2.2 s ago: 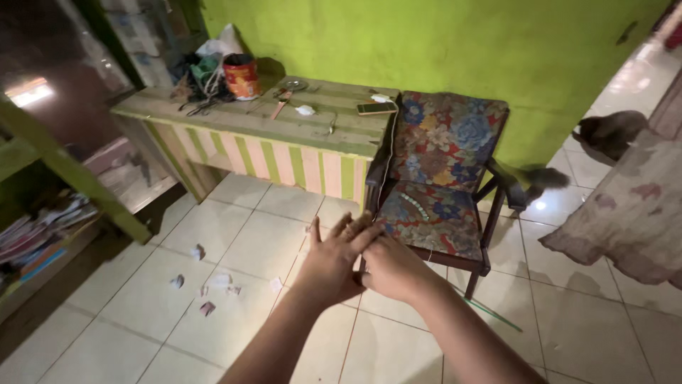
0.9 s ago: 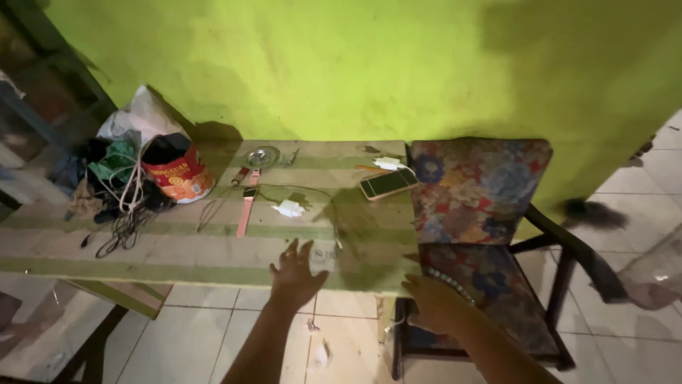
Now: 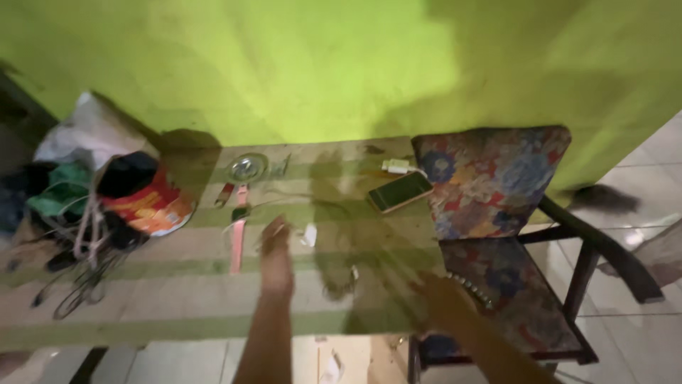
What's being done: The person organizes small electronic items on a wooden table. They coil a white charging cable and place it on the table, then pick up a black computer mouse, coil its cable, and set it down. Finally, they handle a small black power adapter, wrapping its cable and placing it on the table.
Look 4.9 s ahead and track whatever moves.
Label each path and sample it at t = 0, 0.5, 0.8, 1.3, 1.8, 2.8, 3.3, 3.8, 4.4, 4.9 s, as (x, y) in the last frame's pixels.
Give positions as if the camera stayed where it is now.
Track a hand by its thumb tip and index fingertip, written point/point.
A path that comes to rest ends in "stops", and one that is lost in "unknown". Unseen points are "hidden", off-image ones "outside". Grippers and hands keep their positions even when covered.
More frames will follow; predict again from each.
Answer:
white charger with grey cable: (308, 235) (446, 276) (581, 305) (619, 224) outside (629, 264) (661, 363) (598, 300) outside outside
left hand: (285, 233)/(282, 220) (415, 229)/(447, 202) (524, 241)/(547, 210) (572, 268)/(570, 252) (598, 303)/(590, 298) (584, 309)/(561, 310) (557, 290)/(555, 270) (620, 335)/(606, 327) outside outside
right hand: (416, 316)/(415, 280) (434, 228)/(420, 234) (618, 230)/(567, 247) outside/(665, 160) outside (647, 217)/(601, 230) (671, 249)/outside (570, 247)/(555, 269) outside outside

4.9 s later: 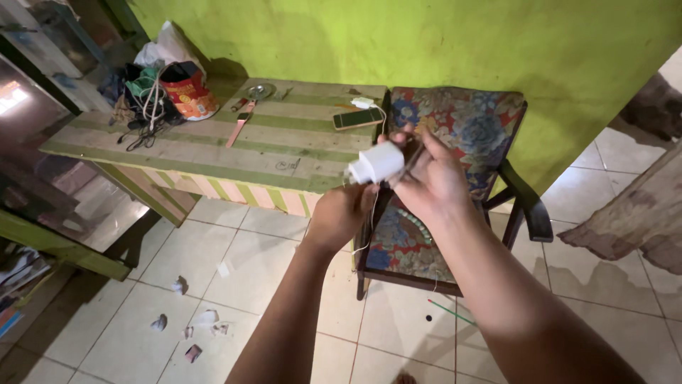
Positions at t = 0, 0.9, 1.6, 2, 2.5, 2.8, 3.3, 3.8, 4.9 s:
white charger with grey cable: (378, 163) (406, 234) (423, 130) (428, 195) (424, 228) (436, 239) (440, 238) (438, 239) (426, 237)
left hand: (374, 189)/(369, 195) (368, 172)/(360, 175) (408, 170)/(412, 166) (425, 180)/(421, 178) (423, 184)/(416, 189) (427, 190)/(429, 168) (439, 184)/(432, 184) (441, 182)/(430, 182) (398, 182)/(398, 188)
right hand: (426, 126)/(414, 134) (374, 168)/(388, 193) (471, 104)/(461, 111) (432, 156)/(423, 167) (425, 169)/(421, 195) (428, 164)/(434, 197) (434, 164)/(433, 199) (433, 172)/(431, 196) (401, 181)/(407, 181)

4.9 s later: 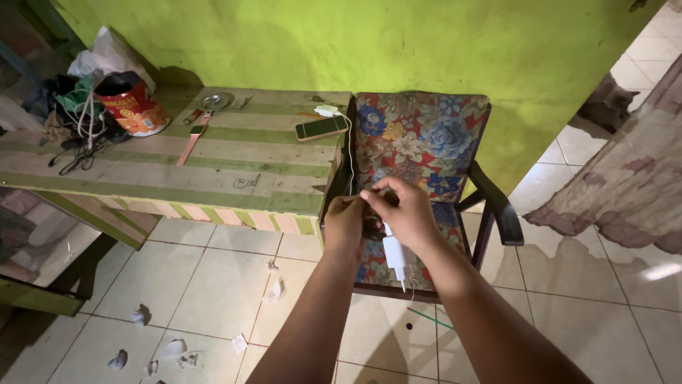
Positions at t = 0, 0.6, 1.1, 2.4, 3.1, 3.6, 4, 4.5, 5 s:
white charger with grey cable: (395, 253) (412, 238) (410, 241) (389, 249) (381, 249) (357, 233) (303, 190) (302, 168) (283, 144)
left hand: (363, 194)/(363, 200) (387, 211)/(386, 206) (379, 210)/(381, 206) (352, 201)/(357, 201) (336, 207)/(337, 205) (322, 200)/(335, 206) (282, 177)/(292, 186) (283, 165)/(279, 172) (266, 156)/(240, 153)
right hand: (364, 196)/(371, 195) (386, 178)/(390, 182) (381, 185)/(384, 190) (368, 195)/(372, 201) (362, 198)/(368, 201) (339, 193)/(344, 190) (330, 174)/(335, 183) (337, 166)/(337, 175) (353, 139)/(356, 134)

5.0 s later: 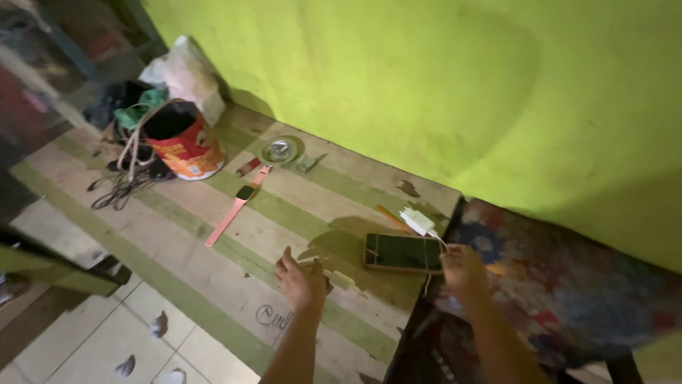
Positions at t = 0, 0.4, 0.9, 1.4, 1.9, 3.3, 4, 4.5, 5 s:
white charger with white cable: (417, 221) (419, 222) (505, 228) outside outside hidden outside outside hidden
left hand: (317, 263)/(287, 250) (312, 267)/(283, 259) (410, 273)/(393, 240) outside outside outside outside outside outside
right hand: (442, 255)/(449, 247) (443, 243)/(445, 239) (506, 231)/(509, 232) outside outside outside outside outside outside

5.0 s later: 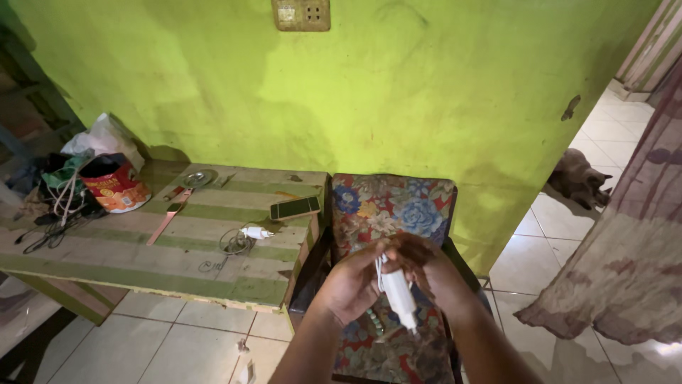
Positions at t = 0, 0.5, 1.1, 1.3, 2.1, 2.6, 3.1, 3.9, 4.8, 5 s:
white charger with white cable: (399, 295) (356, 245) (379, 301) (395, 289) (323, 225) (355, 255) (363, 297) (373, 307) (374, 314) (370, 313)
left hand: (380, 240)/(395, 256) (342, 225)/(346, 222) (377, 246)/(390, 277) (371, 226)/(394, 258) (349, 225)/(348, 222) (374, 261)/(375, 262) (371, 270)/(377, 271) (375, 266)/(385, 269) (376, 269)/(386, 275) (373, 270)/(382, 280)
right hand: (400, 250)/(389, 244) (371, 281)/(368, 280) (392, 245)/(382, 242) (385, 265)/(377, 250) (372, 262)/(371, 266) (378, 253)/(374, 250) (371, 254)/(375, 236) (373, 254)/(364, 243) (367, 254)/(355, 240) (366, 255)/(354, 245)

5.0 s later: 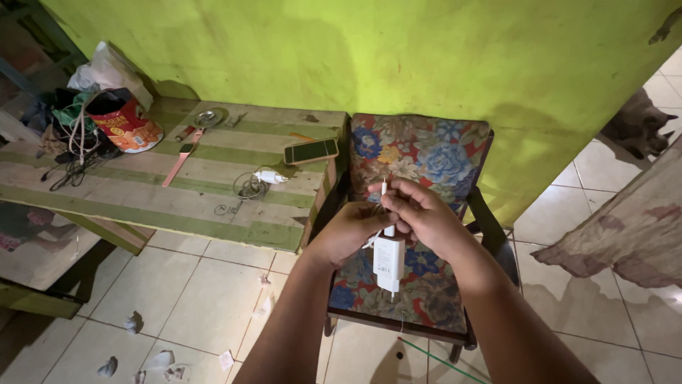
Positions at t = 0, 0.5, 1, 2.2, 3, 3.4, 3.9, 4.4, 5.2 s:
white charger with white cable: (388, 261) (371, 245) (366, 244) (357, 241) (364, 240) (363, 234) (395, 237) (451, 249) (411, 257)
left hand: (393, 217)/(402, 227) (380, 206)/(378, 206) (374, 211)/(365, 205) (361, 202)/(355, 198) (368, 200)/(359, 198) (367, 197)/(364, 194) (404, 197)/(397, 189) (464, 211)/(465, 205) (408, 217)/(411, 213)
right hand: (387, 200)/(373, 189) (379, 189)/(381, 175) (376, 185)/(377, 179) (378, 190)/(370, 199) (385, 196)/(376, 199) (375, 206)/(377, 202) (421, 213)/(417, 202) (479, 219)/(481, 208) (435, 237)/(427, 217)

